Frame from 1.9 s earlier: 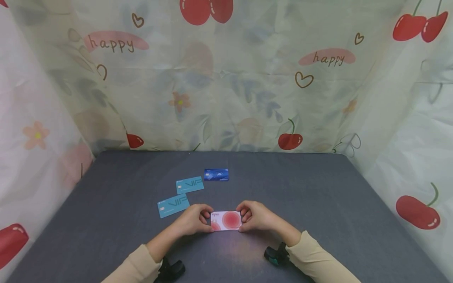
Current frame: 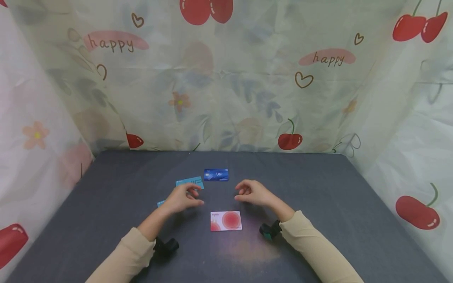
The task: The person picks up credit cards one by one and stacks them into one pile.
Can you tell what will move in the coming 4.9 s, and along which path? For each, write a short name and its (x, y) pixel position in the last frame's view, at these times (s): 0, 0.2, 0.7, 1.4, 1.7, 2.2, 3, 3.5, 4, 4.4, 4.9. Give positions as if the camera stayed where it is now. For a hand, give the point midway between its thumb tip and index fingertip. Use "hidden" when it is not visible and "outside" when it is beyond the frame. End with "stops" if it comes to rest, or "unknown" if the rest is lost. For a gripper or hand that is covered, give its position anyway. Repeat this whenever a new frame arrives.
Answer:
left hand: (203, 193) (202, 189) (202, 180) (206, 174) stops
right hand: (236, 192) (236, 189) (234, 182) (228, 175) (227, 175) (225, 173) (226, 173) (226, 174) (228, 173) stops

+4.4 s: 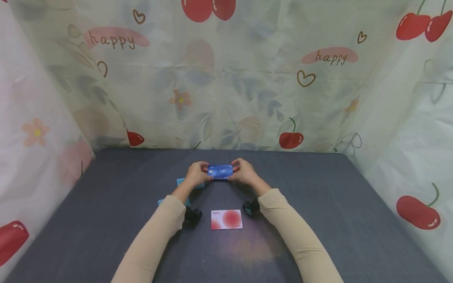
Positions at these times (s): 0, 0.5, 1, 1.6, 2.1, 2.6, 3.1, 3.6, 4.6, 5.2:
dark blue VIP card: (220, 172) (220, 172) (220, 173) (221, 177) (221, 180) (220, 182) (221, 186) (221, 188) (222, 195) (224, 201)
left hand: (211, 169) (210, 171) (211, 172) (211, 175) (210, 178) (210, 181) (210, 184) (209, 187) (211, 194) (211, 199)
right hand: (230, 171) (231, 171) (231, 172) (232, 175) (232, 178) (232, 180) (233, 183) (233, 186) (234, 193) (235, 199)

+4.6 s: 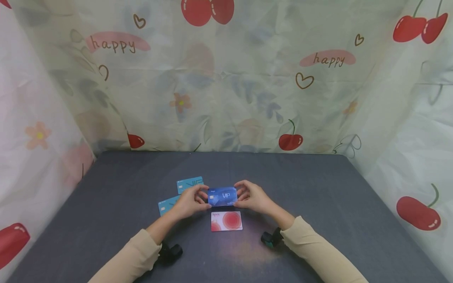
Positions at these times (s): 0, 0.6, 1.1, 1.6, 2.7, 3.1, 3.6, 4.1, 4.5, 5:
dark blue VIP card: (222, 197) (223, 202) (224, 206) (225, 211) (226, 218) stops
left hand: (211, 195) (211, 201) (212, 205) (213, 209) (214, 216) stops
right hand: (234, 194) (235, 200) (236, 204) (237, 207) (238, 215) stops

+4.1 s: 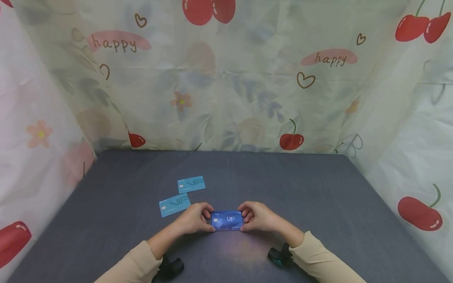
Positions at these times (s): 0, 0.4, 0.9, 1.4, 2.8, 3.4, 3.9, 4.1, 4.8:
light blue VIP card: (175, 205) (175, 205) (175, 205) (175, 205) (175, 204) (174, 204) (174, 204) (175, 204) (185, 197)
left hand: (215, 217) (215, 218) (214, 216) (206, 209) (164, 206) (164, 206) (164, 205) (165, 205) (174, 197)
right hand: (239, 217) (239, 217) (239, 216) (231, 204) (189, 198) (187, 198) (187, 198) (188, 198) (198, 193)

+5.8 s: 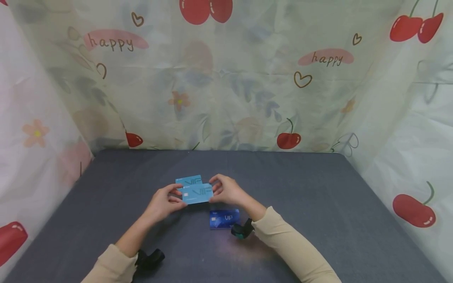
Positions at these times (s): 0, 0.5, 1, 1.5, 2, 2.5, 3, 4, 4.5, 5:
light blue VIP card: (197, 193) (203, 195) (208, 195) (213, 198) (217, 199) (219, 203) (220, 205) (221, 209) (223, 210) (224, 212)
left hand: (186, 192) (191, 193) (196, 193) (201, 195) (204, 196) (206, 201) (207, 203) (208, 207) (209, 208) (211, 210)
right hand: (210, 190) (215, 191) (220, 191) (225, 195) (229, 196) (230, 199) (231, 201) (233, 205) (234, 207) (236, 209)

